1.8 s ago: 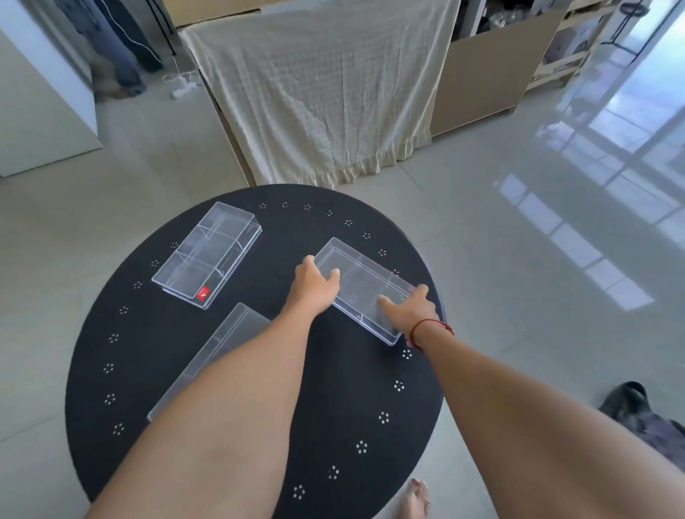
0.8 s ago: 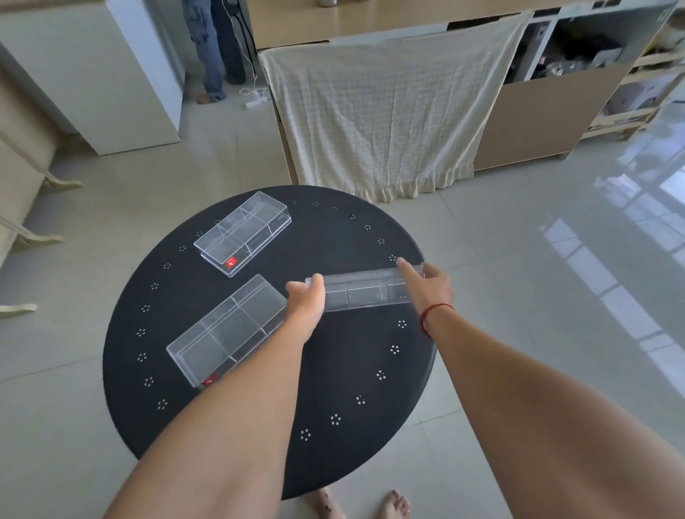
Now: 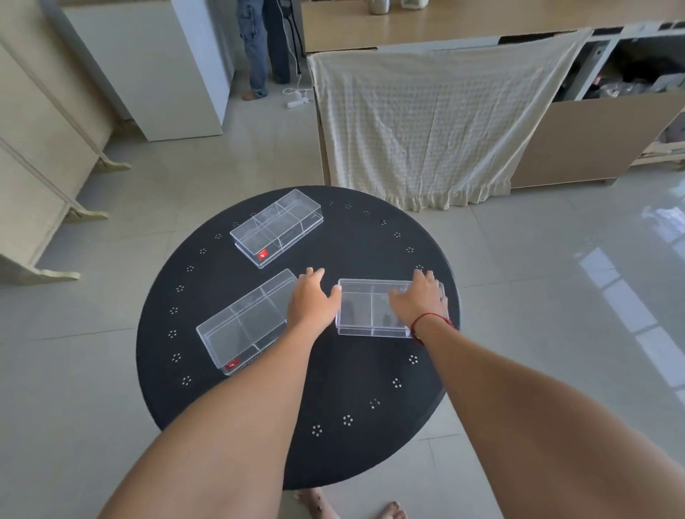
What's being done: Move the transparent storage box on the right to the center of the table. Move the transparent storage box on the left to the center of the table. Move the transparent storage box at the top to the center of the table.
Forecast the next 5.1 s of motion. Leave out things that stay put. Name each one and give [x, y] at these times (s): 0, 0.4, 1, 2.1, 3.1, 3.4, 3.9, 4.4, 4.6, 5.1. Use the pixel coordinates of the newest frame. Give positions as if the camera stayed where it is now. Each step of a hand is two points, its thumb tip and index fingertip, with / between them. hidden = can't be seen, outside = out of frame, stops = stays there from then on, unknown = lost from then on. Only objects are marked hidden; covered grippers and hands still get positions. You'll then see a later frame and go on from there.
clear plastic compartment box: [253, 322] [251, 316] [248, 318] [260, 326] [268, 334] stops
clear plastic compartment box: [277, 227] [277, 227] [277, 227] [277, 227] [277, 227] [277, 227] [277, 227] [275, 252] [277, 263] [271, 242]
left hand: [335, 283]/[319, 267] [240, 317]/[212, 316] [205, 307]/[200, 320] [231, 323]/[227, 315] [229, 297]/[213, 287] [244, 261]/[231, 248] [258, 240]/[261, 237] [245, 251]/[220, 251] [242, 250]/[230, 257] [227, 211]/[218, 221]
right hand: [397, 289]/[414, 273] [282, 295]/[299, 284] [280, 273]/[303, 295] [279, 315]/[287, 299] [278, 299]/[282, 284] [277, 267]/[283, 250] [284, 242]/[279, 233] [288, 238]/[316, 230] [293, 232]/[323, 245] [293, 210]/[318, 218]

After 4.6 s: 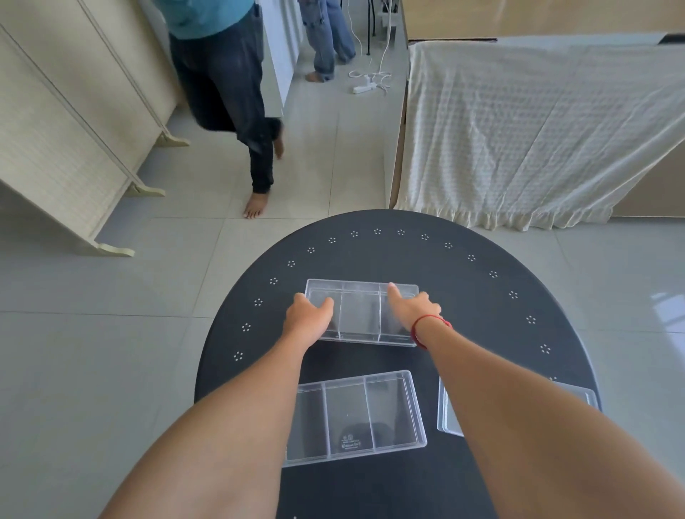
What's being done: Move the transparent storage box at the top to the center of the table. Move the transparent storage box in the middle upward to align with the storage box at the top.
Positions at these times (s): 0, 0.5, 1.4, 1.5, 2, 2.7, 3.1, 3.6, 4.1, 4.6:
clear plastic compartment box: [350, 417] [350, 417] [350, 417] [350, 417] [350, 417] [350, 417] [350, 417] [350, 417] [349, 414] [345, 366]
clear plastic compartment box: [361, 312] [359, 291] [355, 306] [354, 306] [350, 290] [347, 249] [350, 240] stops
left hand: [326, 299]/[307, 300] [318, 255]/[302, 259] [336, 312]/[317, 296] [339, 316]/[315, 298] [338, 297]/[325, 271] [332, 252]/[322, 230] [337, 242]/[326, 221] [322, 260]/[314, 252] [335, 389]/[298, 367] [316, 357]/[277, 338]
right hand: [391, 284]/[420, 299] [398, 260]/[421, 268] [392, 317]/[402, 306] [393, 323]/[400, 306] [367, 303]/[368, 283] [355, 254]/[362, 231] [357, 245]/[366, 223] [369, 269]/[378, 261] [372, 389]/[397, 368] [376, 362]/[404, 336]

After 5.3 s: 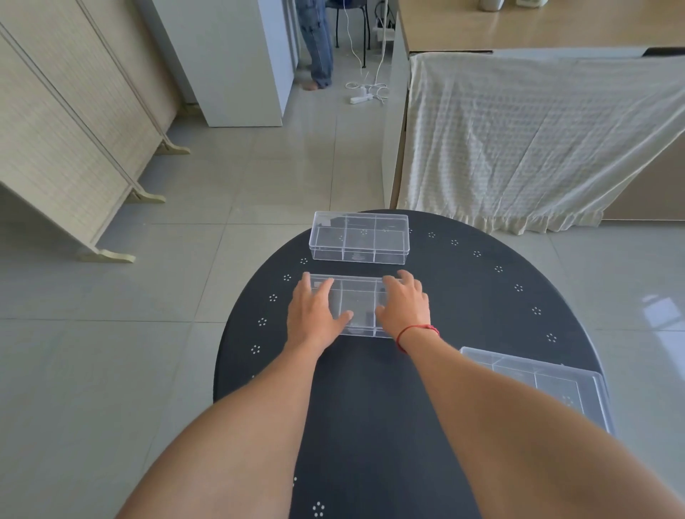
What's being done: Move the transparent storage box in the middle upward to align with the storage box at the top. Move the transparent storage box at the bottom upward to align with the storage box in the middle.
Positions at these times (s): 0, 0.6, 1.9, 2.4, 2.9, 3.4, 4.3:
clear plastic compartment box: [543, 387] [543, 387] [543, 387] [543, 387] [536, 402] [536, 411] [349, 392]
clear plastic compartment box: [359, 306] [359, 294] [356, 277] stops
left hand: [349, 309]/[328, 278] [344, 295]/[342, 278] [341, 276]/[337, 257] [352, 274]/[346, 256] [470, 355]/[438, 321] [494, 386]/[462, 363] [336, 391]/[281, 350]
right hand: [385, 304]/[387, 279] [383, 307]/[382, 271] [378, 286]/[377, 254] [386, 283]/[388, 259] [517, 364]/[523, 342] [549, 401]/[605, 395] [381, 398]/[404, 366]

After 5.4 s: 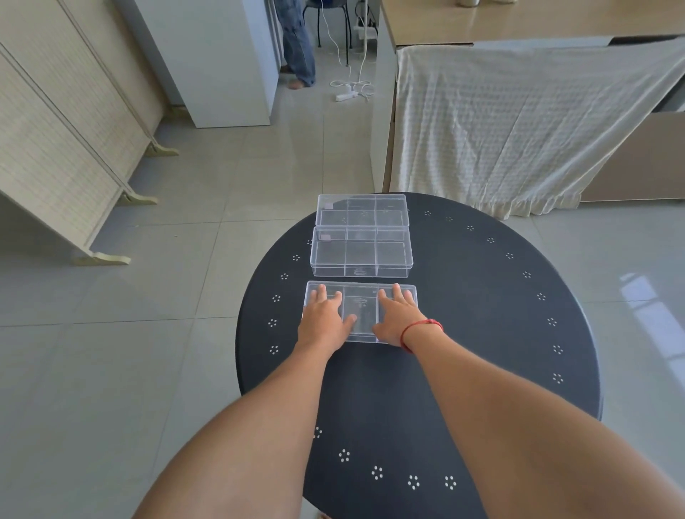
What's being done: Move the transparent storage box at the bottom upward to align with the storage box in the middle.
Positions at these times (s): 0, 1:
clear plastic compartment box: [361, 312] [360, 291]
left hand: [352, 312]/[336, 288] [351, 293]/[337, 271]
right hand: [381, 325]/[381, 287] [379, 303]/[381, 267]

